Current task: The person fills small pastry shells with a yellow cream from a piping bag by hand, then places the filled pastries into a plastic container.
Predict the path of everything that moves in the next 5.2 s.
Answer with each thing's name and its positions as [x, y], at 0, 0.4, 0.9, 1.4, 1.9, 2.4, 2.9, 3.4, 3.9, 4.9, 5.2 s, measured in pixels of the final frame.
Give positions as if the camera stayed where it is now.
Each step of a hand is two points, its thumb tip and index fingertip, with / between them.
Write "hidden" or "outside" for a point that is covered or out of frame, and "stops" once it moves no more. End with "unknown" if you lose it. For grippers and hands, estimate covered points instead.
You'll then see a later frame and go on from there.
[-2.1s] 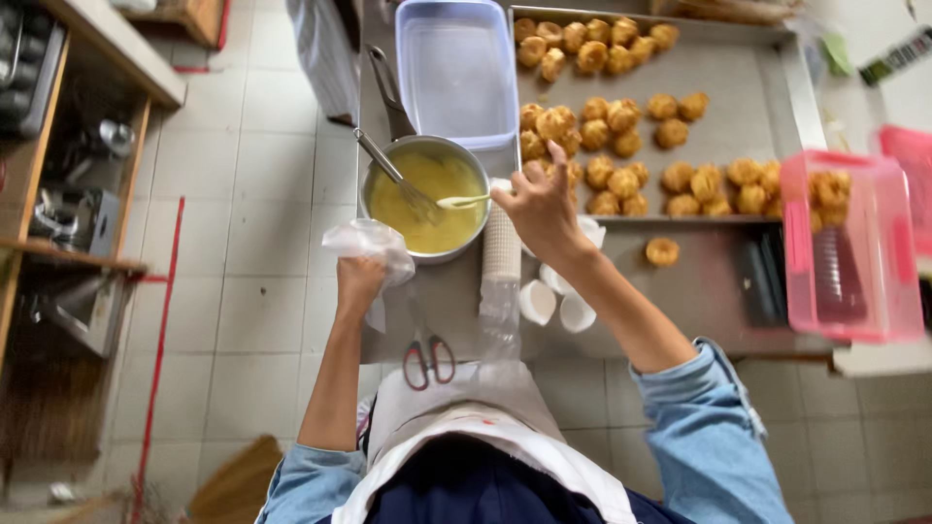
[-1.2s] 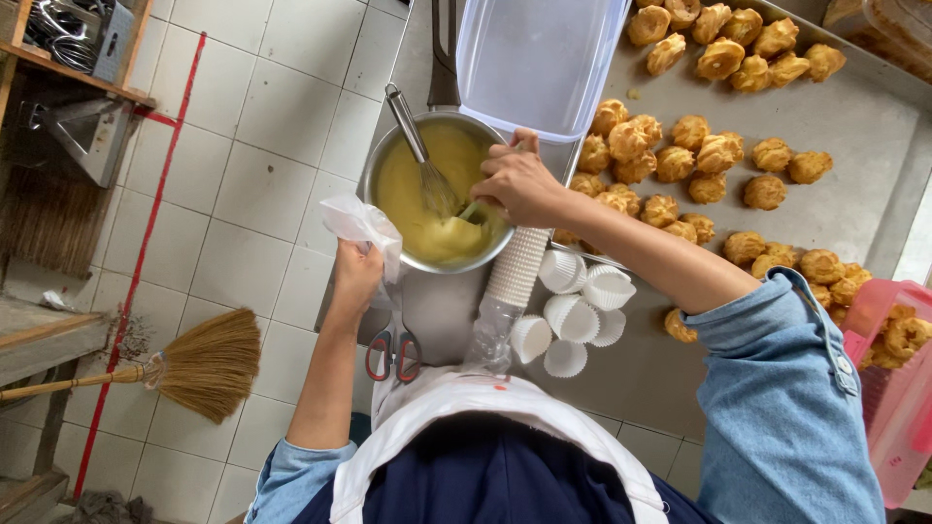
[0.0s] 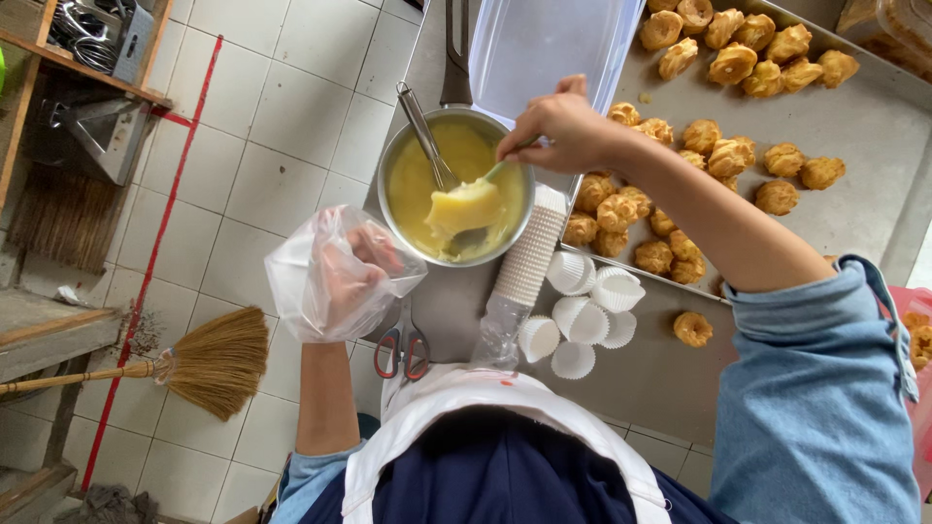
light green spatula: [492, 175] [462, 182] [486, 173] [497, 165] [469, 209] [469, 204] [468, 200] [469, 211] [469, 204] [447, 204] [480, 173]
clear plastic piping bag: [347, 274] [405, 253] [327, 276] [386, 274] [381, 277] [359, 272] [362, 271] [359, 265] [343, 279] [381, 236] [317, 267]
left hand: [383, 274]/[372, 223] [400, 274]/[457, 204] [345, 280]/[364, 218] [388, 301]/[411, 231] [382, 307]/[410, 233] [395, 304]/[393, 249] [387, 284]/[397, 227] [360, 255]/[393, 220] [329, 301]/[370, 230] [402, 247]/[431, 182] [337, 270]/[351, 207]
right hand: [511, 158]/[502, 164] [491, 173]/[483, 174] [517, 165]/[509, 168] [508, 158]/[515, 164] [476, 203]/[471, 199] [510, 153]/[528, 151] [482, 200]/[486, 185] [480, 194]/[477, 200] [482, 186]/[479, 192] [467, 183]/[454, 192] [496, 161]/[487, 165]

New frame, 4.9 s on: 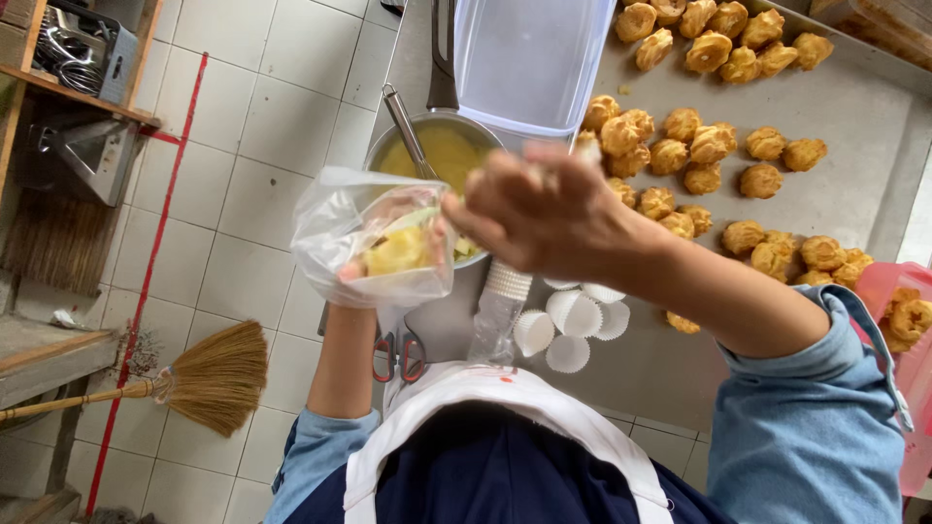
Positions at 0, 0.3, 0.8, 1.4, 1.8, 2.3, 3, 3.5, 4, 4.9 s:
light green spatula: [444, 213] [474, 176] [449, 224] [439, 216] [434, 209] [439, 206] [466, 203] [463, 218] [459, 214] [473, 232]
clear plastic piping bag: [379, 245] [317, 278] [344, 276] [342, 270] [341, 267] [337, 271] [315, 284] [342, 278] [340, 277] [394, 229]
left hand: [401, 255]/[426, 187] [337, 281]/[347, 216] [356, 273]/[366, 215] [348, 268]/[362, 213] [350, 261]/[368, 208] [360, 262]/[378, 211] [330, 282]/[344, 222] [362, 273]/[369, 222] [360, 272]/[368, 225] [377, 218]/[378, 185]
right hand: [463, 191]/[451, 200] [490, 164]/[481, 168] [467, 219]/[449, 217] [461, 209]/[445, 207] [451, 200]/[442, 198] [456, 197]/[446, 198] [484, 192]/[474, 192] [482, 213]/[468, 211] [475, 205]/[465, 208] [475, 252]/[483, 217]

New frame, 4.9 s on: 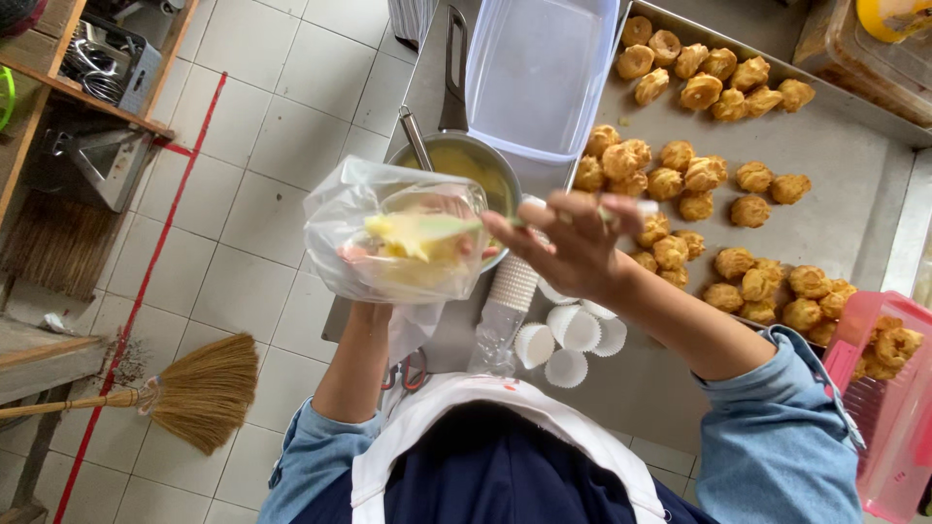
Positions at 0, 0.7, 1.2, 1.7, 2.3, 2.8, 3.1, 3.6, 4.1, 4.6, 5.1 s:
light green spatula: [478, 224] [521, 221] [506, 261] stops
clear plastic piping bag: [399, 236] [375, 286] [427, 347] [443, 447] [368, 494] [346, 426] [335, 430] [318, 450] [336, 420] stops
red and grey scissors: [406, 367] [406, 367] [406, 367] [406, 367] [406, 367] [406, 367] [442, 349] [432, 398] [417, 406] stops
left hand: [384, 222]/[386, 195] [403, 289]/[415, 236] [393, 374]/[446, 329] [473, 452]/[464, 399] [445, 497]/[450, 407] [287, 428]/[318, 428] [267, 461]/[305, 451] [241, 512]/[286, 485] [268, 436]/[298, 444] stops
right hand: [478, 245]/[487, 210] [491, 244]/[483, 232] [510, 300]/[502, 294] [507, 391]/[486, 354] [427, 468]/[414, 472] [426, 366]/[425, 343] [447, 346]/[446, 325] [462, 448]/[433, 394] [441, 459]/[426, 396] stops

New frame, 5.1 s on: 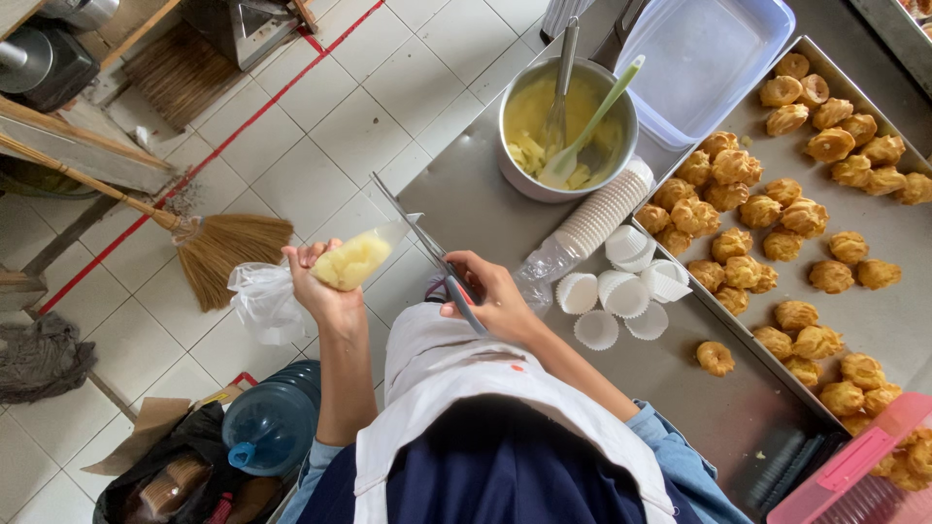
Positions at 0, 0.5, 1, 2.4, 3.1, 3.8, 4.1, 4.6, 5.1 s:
clear plastic piping bag: [344, 263] [342, 261] [466, 203] [639, 393] [632, 374] [624, 380] [612, 378] [633, 366] [673, 374]
red and grey scissors: [438, 258] [489, 216] hidden [494, 197] stops
golden choux pastry: [714, 357] [714, 357] [714, 357] [714, 357] [713, 346] [709, 353] [726, 324] [825, 196] [833, 199]
left hand: [280, 248]/[307, 266] [277, 235]/[303, 257] [404, 198]/[427, 208] [652, 326]/[671, 299] [650, 339]/[695, 335] [653, 345]/[694, 341] [673, 328]/[713, 309] [783, 204]/[830, 191] [687, 288]/[759, 295]
right hand: [439, 313]/[445, 264] [487, 239]/[505, 207] [528, 218]/[493, 196] [635, 384]/[638, 373] [655, 358]/[631, 346] [652, 356]/[626, 348] [633, 359]/[613, 349] [680, 358]/[660, 339] [683, 363]/[671, 339]

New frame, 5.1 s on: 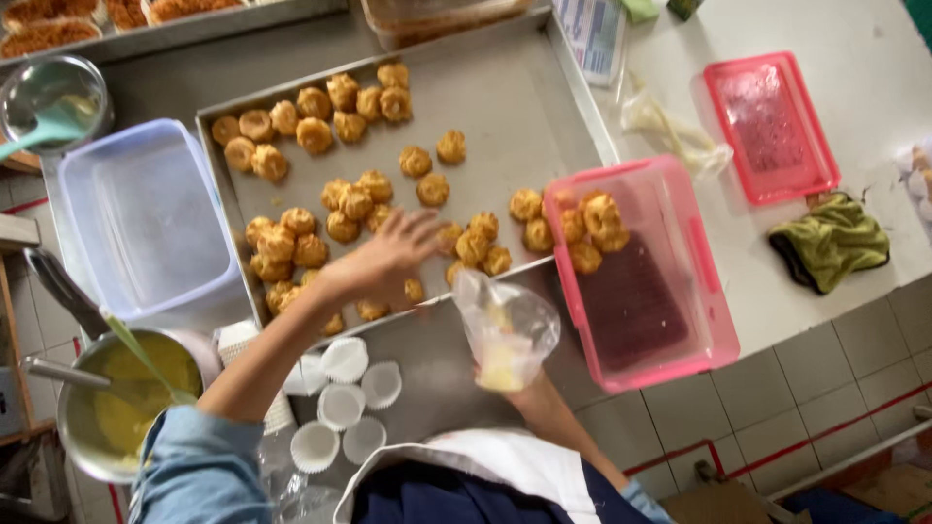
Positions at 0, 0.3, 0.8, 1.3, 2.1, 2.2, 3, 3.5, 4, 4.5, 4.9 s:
clear plastic piping bag: [504, 344] [469, 360] [523, 388] [477, 399] [530, 326] [562, 333] [694, 347] [691, 337] [675, 355] [656, 416] [657, 414]
golden choux pastry: [451, 147] [451, 147] [451, 147] [451, 147] [451, 147] [451, 147] [449, 140] [530, 291] [566, 356] [578, 367] [582, 368]
left hand: [412, 314]/[449, 243] [488, 383]/[498, 345] [514, 418]/[549, 397] [495, 344]/[494, 379] [531, 363]/[535, 338] [564, 386]/[581, 360] [458, 142]/[462, 125] [520, 298]/[537, 269] [574, 388]/[576, 321] [590, 390]/[583, 331] [593, 393]/[587, 334]
right hand: [495, 333]/[474, 325] [489, 342]/[459, 328] [469, 405]/[483, 360] [469, 389]/[464, 403] [511, 315]/[507, 292] [553, 304]/[540, 294] [752, 308]/[740, 320] [783, 301]/[748, 312] [798, 333]/[735, 339] [770, 440]/[679, 425] [789, 442]/[692, 429]

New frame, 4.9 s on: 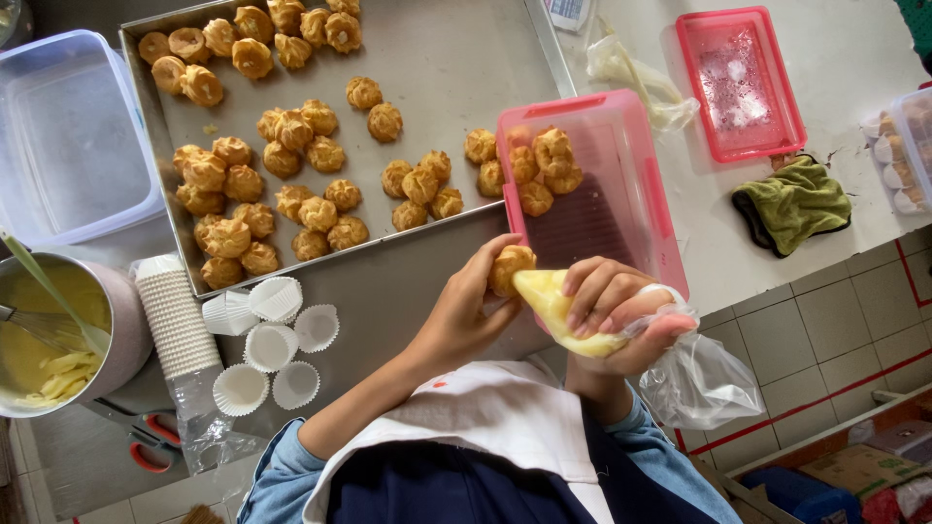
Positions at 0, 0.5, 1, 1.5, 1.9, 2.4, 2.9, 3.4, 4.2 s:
clear plastic piping bag: [580, 311] [584, 316] [609, 257] [636, 249] [633, 270] [613, 268] [610, 313] [597, 285] [577, 315]
golden choux pastry: [511, 269] [513, 268] [500, 259] [393, 63] [378, 11] stops
golden choux pastry: [384, 121] [384, 121] [384, 121] [384, 121] [384, 121] [442, 142] [461, 246] [506, 296] [514, 299]
left hand: [524, 299]/[520, 238] [527, 297]/[522, 237] [520, 286]/[515, 231] [411, 90]/[388, 49] [396, 91]/[410, 63] [421, 142]/[445, 115] [453, 248]/[460, 194] [516, 328]/[510, 239] [526, 335]/[524, 241]
right hand: [702, 331]/[613, 326] [713, 344]/[617, 335] [725, 219]/[666, 225] [703, 214]/[684, 194] [691, 212]/[669, 238] [676, 211]/[655, 239] [708, 275]/[664, 292] [706, 254]/[640, 256] [666, 311]/[587, 311]

